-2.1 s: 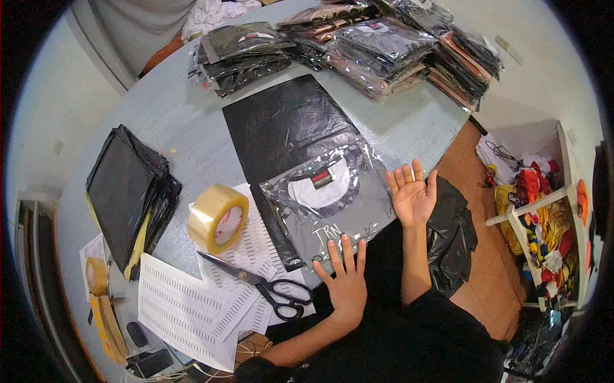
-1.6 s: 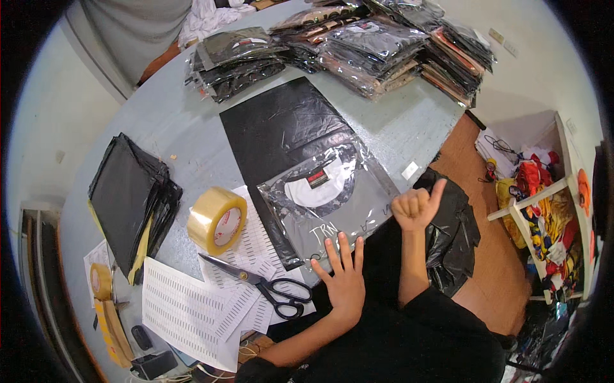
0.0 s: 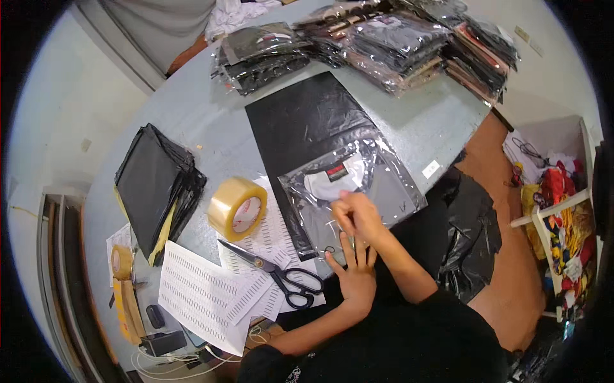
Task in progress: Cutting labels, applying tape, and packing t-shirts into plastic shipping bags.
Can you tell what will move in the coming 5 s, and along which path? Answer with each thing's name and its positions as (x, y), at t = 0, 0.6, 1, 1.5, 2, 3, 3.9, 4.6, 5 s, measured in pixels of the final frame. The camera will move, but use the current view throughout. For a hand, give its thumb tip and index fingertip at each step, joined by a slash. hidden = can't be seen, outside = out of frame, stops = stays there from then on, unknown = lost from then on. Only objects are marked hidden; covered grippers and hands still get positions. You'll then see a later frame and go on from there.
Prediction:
left hand: (369, 267)/(370, 242) (371, 260)/(380, 232) (370, 262)/(380, 234) unknown
right hand: (342, 189)/(350, 224) (323, 190)/(309, 172) (300, 216)/(295, 185) (297, 190)/(289, 172) (296, 192)/(286, 165) (299, 195)/(286, 166) (299, 192)/(293, 182) stops

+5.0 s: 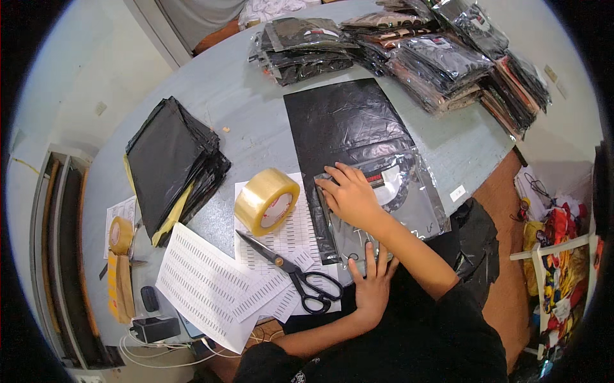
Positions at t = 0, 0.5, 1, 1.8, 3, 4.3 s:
grey t-shirt in clear plastic wrap: (381, 204) (381, 204) (380, 206) (436, 225) (424, 283) (404, 251)
black plastic shipping bag: (353, 155) (353, 155) (353, 155) (353, 155) (353, 155) (370, 169)
left hand: (387, 275)/(396, 251) (386, 274)/(396, 250) (387, 274)/(399, 248) (390, 287)/(383, 253) (419, 286)/(422, 256) (407, 284)/(414, 268)
right hand: (328, 193)/(324, 182) (328, 188)/(325, 177) (351, 168)/(350, 159) (470, 205)/(459, 199) (475, 274)/(451, 272) (445, 250)/(431, 245)

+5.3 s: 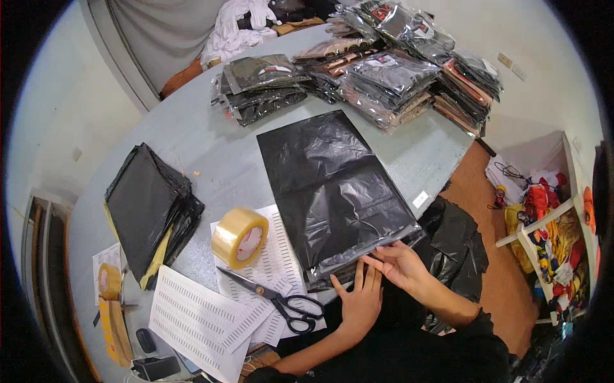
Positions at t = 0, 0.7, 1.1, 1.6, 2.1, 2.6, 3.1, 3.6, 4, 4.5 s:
black plastic shipping bag: (336, 196) (362, 189) (323, 192) (320, 175) (319, 181) (335, 190) (339, 197) (347, 206) (349, 212) (355, 227)
left hand: (380, 290)/(376, 267) (394, 291)/(398, 266) (385, 296)/(380, 270) (315, 251)/(308, 227) (303, 262)/(303, 236) (301, 270)/(306, 244) (306, 286)/(316, 265) (312, 298)/(321, 275) (323, 308)/(325, 289) (344, 316)/(341, 309)
right hand: (379, 248)/(375, 235) outside (317, 232)/(302, 227) (429, 211)/(425, 207) (386, 183)/(398, 139) (406, 205)/(396, 198) (419, 234)/(406, 228) (425, 254)/(417, 247) (429, 263)/(419, 258) (438, 278)/(427, 275)

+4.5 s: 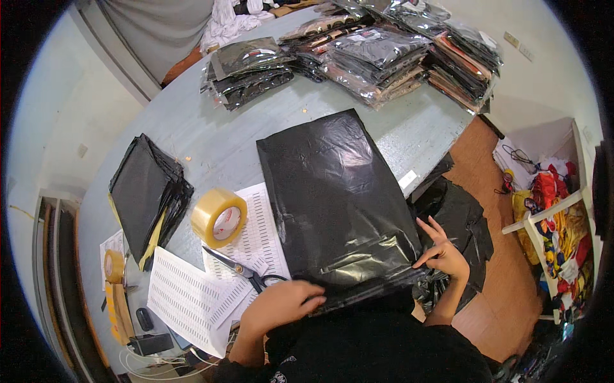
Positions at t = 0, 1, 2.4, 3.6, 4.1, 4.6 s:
left hand: (320, 301)/(320, 293) (354, 149)/(367, 143) (310, 142)/(304, 129) (286, 141)/(269, 132) (299, 135)/(281, 129) (322, 150)/(305, 136)
right hand: (429, 267)/(416, 262) (363, 89)/(339, 87) (323, 135)/(318, 124) (350, 121)/(356, 109) (346, 117)/(352, 108) (336, 146)/(334, 126)

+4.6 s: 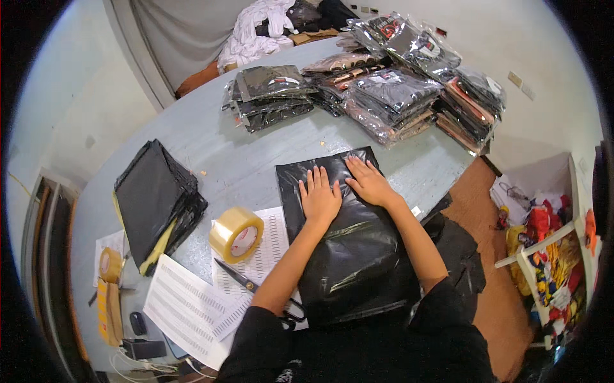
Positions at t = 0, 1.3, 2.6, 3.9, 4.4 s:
black plastic shipping bag: (345, 236) (344, 216) (345, 208) (342, 212) (340, 209)
left hand: (336, 182)/(321, 168) (308, 270)/(317, 253) (296, 261)/(292, 251) (324, 255)/(328, 241) (357, 256)/(355, 230)
right hand: (348, 180)/(348, 162) (403, 241)/(408, 240) (422, 233)/(419, 242) (409, 238)/(413, 252) (397, 238)/(399, 228)

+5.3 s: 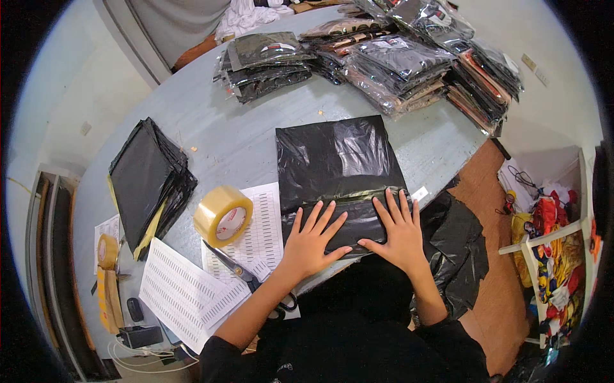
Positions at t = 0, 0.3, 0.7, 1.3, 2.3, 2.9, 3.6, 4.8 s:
black plastic shipping bag: (340, 186) (340, 187) (340, 189) (343, 189) (342, 179) (341, 177) (343, 178) (347, 175)
left hand: (348, 250)/(345, 214) (334, 248)/(330, 214) (315, 245)/(312, 217) (275, 244)/(295, 220) (278, 222)/(288, 202) (276, 237)/(290, 219) (288, 195)/(283, 205) (324, 172)/(316, 167)
right hand: (362, 241)/(380, 199) (376, 235)/(397, 195) (402, 216)/(404, 194) (426, 224)/(411, 201) (417, 196)/(416, 185) (418, 198)/(415, 194) (409, 169)/(412, 174) (402, 170)/(407, 157)

